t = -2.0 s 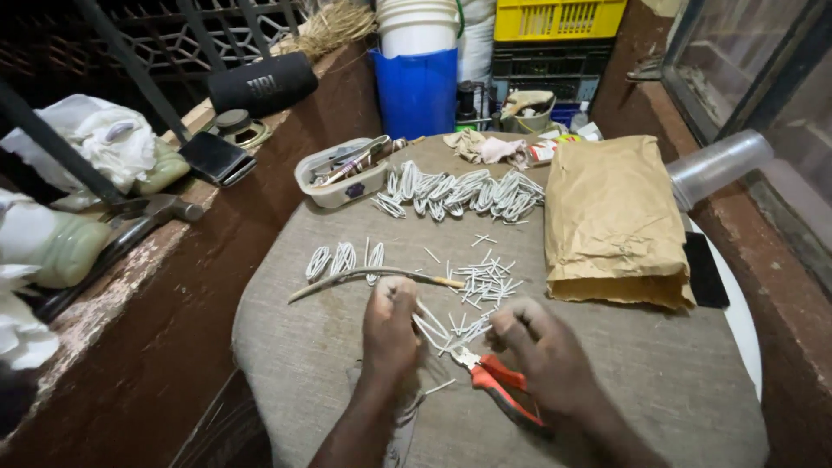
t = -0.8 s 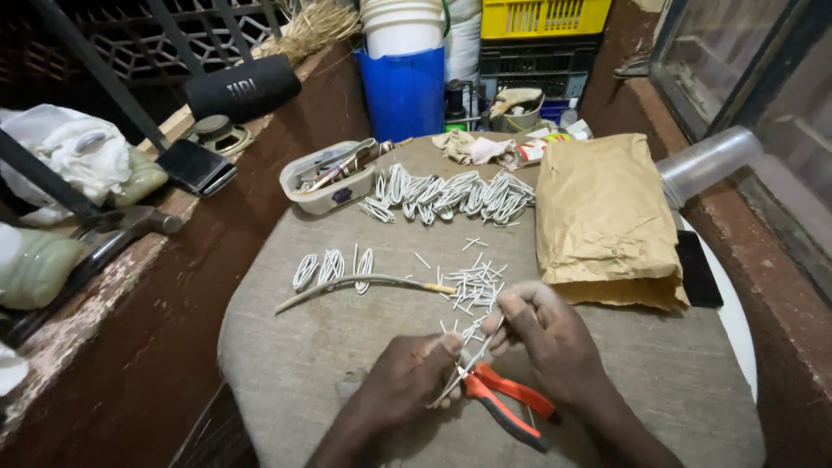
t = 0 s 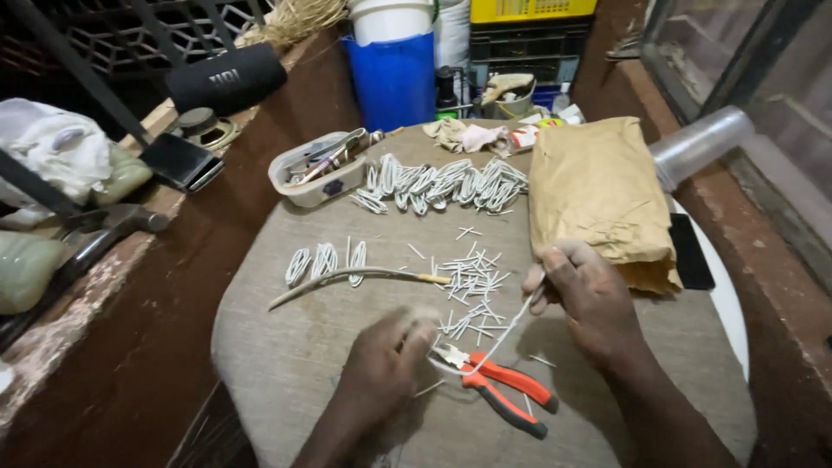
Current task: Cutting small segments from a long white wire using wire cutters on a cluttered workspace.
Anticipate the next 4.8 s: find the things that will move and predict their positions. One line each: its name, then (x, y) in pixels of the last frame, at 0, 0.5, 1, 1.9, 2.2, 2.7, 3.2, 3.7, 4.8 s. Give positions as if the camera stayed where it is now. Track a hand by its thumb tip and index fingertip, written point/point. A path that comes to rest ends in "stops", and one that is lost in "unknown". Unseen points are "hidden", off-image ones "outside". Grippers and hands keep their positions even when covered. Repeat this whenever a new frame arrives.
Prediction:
long white wire: (486, 360) (459, 375) (530, 397) (504, 366) (500, 373) (506, 362) (500, 350) (443, 332) (432, 325)
left hand: (428, 329)/(438, 327) (400, 328)/(417, 337) (455, 398)/(468, 352) (467, 385)/(464, 351) (479, 401)/(461, 382) (493, 394)/(488, 375) (489, 375)/(486, 399) (444, 344)/(441, 332) (457, 327)/(464, 300)
right hand: (548, 251)/(533, 262) (518, 274)/(497, 282) (522, 252)/(500, 259) (567, 254)/(549, 284) (540, 267)/(544, 306) (554, 240)/(551, 300) (565, 234)/(556, 281) (503, 280)/(463, 308) (482, 289)/(464, 320)

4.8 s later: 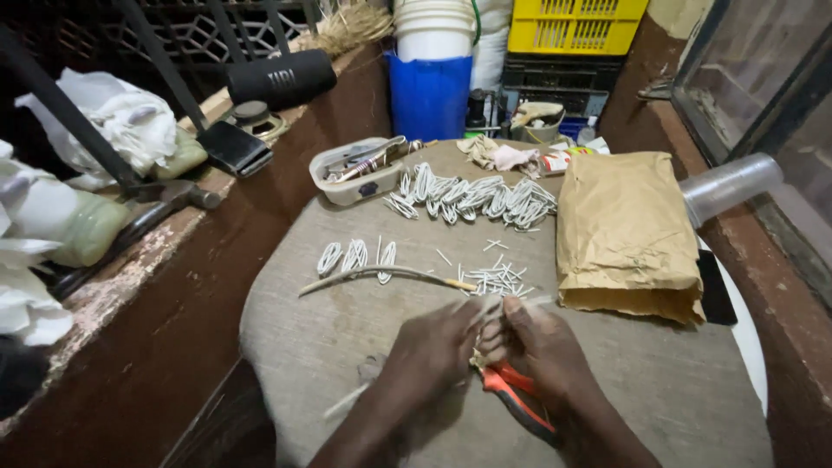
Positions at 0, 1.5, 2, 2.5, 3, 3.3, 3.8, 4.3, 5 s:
orange-handled wire cutters: (507, 387) (496, 295) (503, 294) (516, 293) (516, 292) (518, 296) (521, 297) (515, 300) (506, 309)
long white wire: (455, 328) (366, 316) (379, 316) (387, 309) (385, 304) (383, 308) (389, 336) (390, 332) (374, 341)
left hand: (481, 331)/(488, 306) (450, 277)/(447, 266) (468, 283)/(464, 269) (467, 291)/(468, 269) (470, 282)/(475, 272) (466, 275)/(472, 263) (480, 274)/(479, 272) (487, 282)/(483, 282) (476, 293)/(475, 295)
right hand: (507, 298)/(485, 326) (500, 328)/(490, 327) (503, 327)/(491, 309) (496, 309)/(494, 301) (490, 309)/(507, 342) (495, 314)/(495, 350) (500, 314)/(497, 279) (488, 312)/(491, 303) (485, 322)/(482, 322)

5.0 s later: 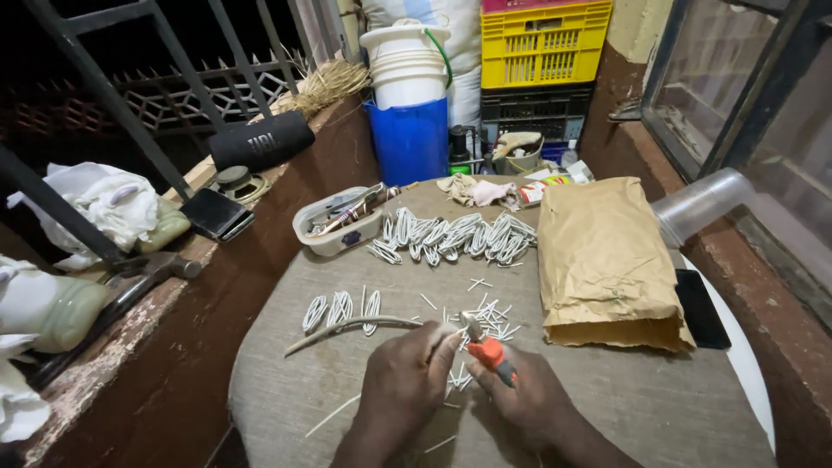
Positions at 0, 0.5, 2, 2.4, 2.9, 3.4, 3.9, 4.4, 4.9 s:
long white wire: (354, 400) (353, 417) (360, 414) (354, 413) (363, 418) (446, 314) (458, 325) stops
left hand: (454, 341)/(456, 342) (443, 340)/(442, 317) (452, 343)/(454, 345) (454, 344)/(454, 351) (461, 344)/(464, 338) (435, 332)/(451, 327) (456, 337)/(451, 347) (453, 339)/(446, 347) (446, 344)/(454, 341)
right hand: (472, 368)/(471, 366) (482, 356)/(485, 357) (467, 370)/(469, 332) (468, 376)/(455, 343) (475, 367)/(459, 374) (480, 375)/(476, 371) (477, 373)/(468, 334) (475, 358)/(473, 352) (465, 364)/(473, 397)

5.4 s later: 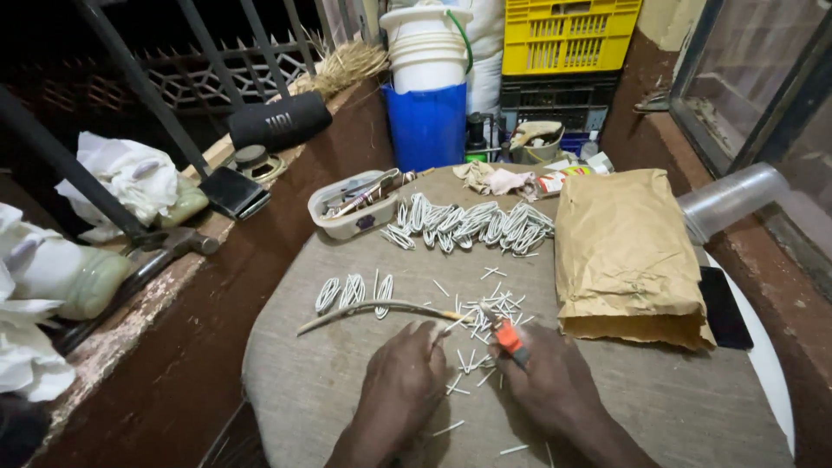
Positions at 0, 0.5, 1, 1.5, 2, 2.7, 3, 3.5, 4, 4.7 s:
long white wire: (456, 324) (462, 310) (472, 317) (478, 315) (467, 324) (463, 317) (467, 320) (468, 321) (455, 310) (474, 328)
left hand: (439, 351)/(441, 335) (454, 324)/(448, 334) (471, 332)/(467, 333) (469, 331)/(477, 316) (458, 352)/(455, 320) (452, 335)/(457, 333) (460, 341)/(461, 337) (464, 332)/(466, 344) (442, 320)/(465, 325) (470, 344)/(469, 341)
right hand: (495, 350)/(506, 353) (482, 357)/(477, 351) (478, 349)/(476, 350) (478, 349)/(490, 390) (492, 342)/(506, 345) (475, 363)/(476, 355) (477, 359)/(473, 325) (488, 339)/(497, 346) (480, 352)/(484, 373) (477, 356)/(468, 363)

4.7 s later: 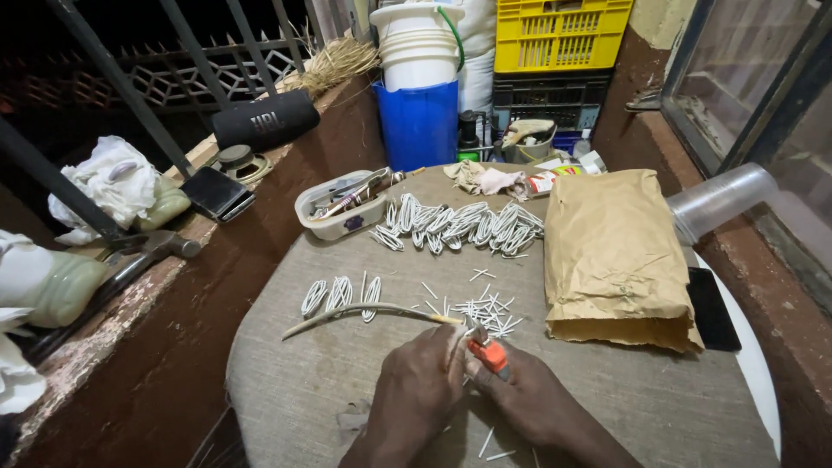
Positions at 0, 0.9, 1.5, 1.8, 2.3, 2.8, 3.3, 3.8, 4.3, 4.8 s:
orange-handled wire cutters: (491, 355) (500, 360) (538, 392) (608, 443) (546, 341) (601, 381) stops
left hand: (460, 350)/(459, 348) (454, 343)/(448, 349) (436, 439)/(404, 369) (424, 405)/(426, 396) (436, 324)/(440, 301) (457, 312)/(469, 303) (496, 304)/(501, 304) (538, 286)/(535, 282) (539, 292)/(540, 268) (472, 309)/(479, 325)
right hand: (467, 363)/(458, 370) (481, 361)/(471, 401) (542, 417)/(541, 452) (606, 465)/(579, 449) (532, 347)/(556, 396) (595, 389)/(595, 412) (591, 387)/(612, 431) (589, 390)/(579, 410) (585, 386)/(612, 435) (589, 387)/(613, 440)

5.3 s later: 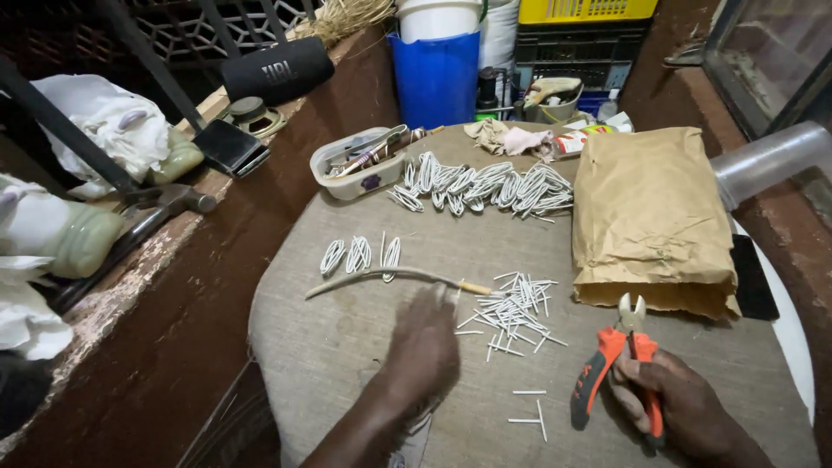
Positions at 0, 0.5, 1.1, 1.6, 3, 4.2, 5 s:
orange-handled wire cutters: (624, 350) (665, 351) (631, 382) (624, 392) (512, 392) stops
coiled white wire bundle: (390, 257) (390, 257) (390, 257) (390, 257) (454, 356) (506, 442) (463, 370)
left hand: (441, 323)/(454, 308) (519, 397)/(514, 394) (537, 405)/(520, 378) (453, 298)/(458, 305) (450, 362)/(442, 320) (530, 445)/(545, 394) (466, 374)/(463, 360)
right hand: (624, 360)/(624, 387) (666, 363)/(671, 391) (627, 395)/(619, 419) (612, 414)/(587, 385) (477, 398)/(473, 406) (623, 344)/(581, 358) (618, 384)/(589, 368)

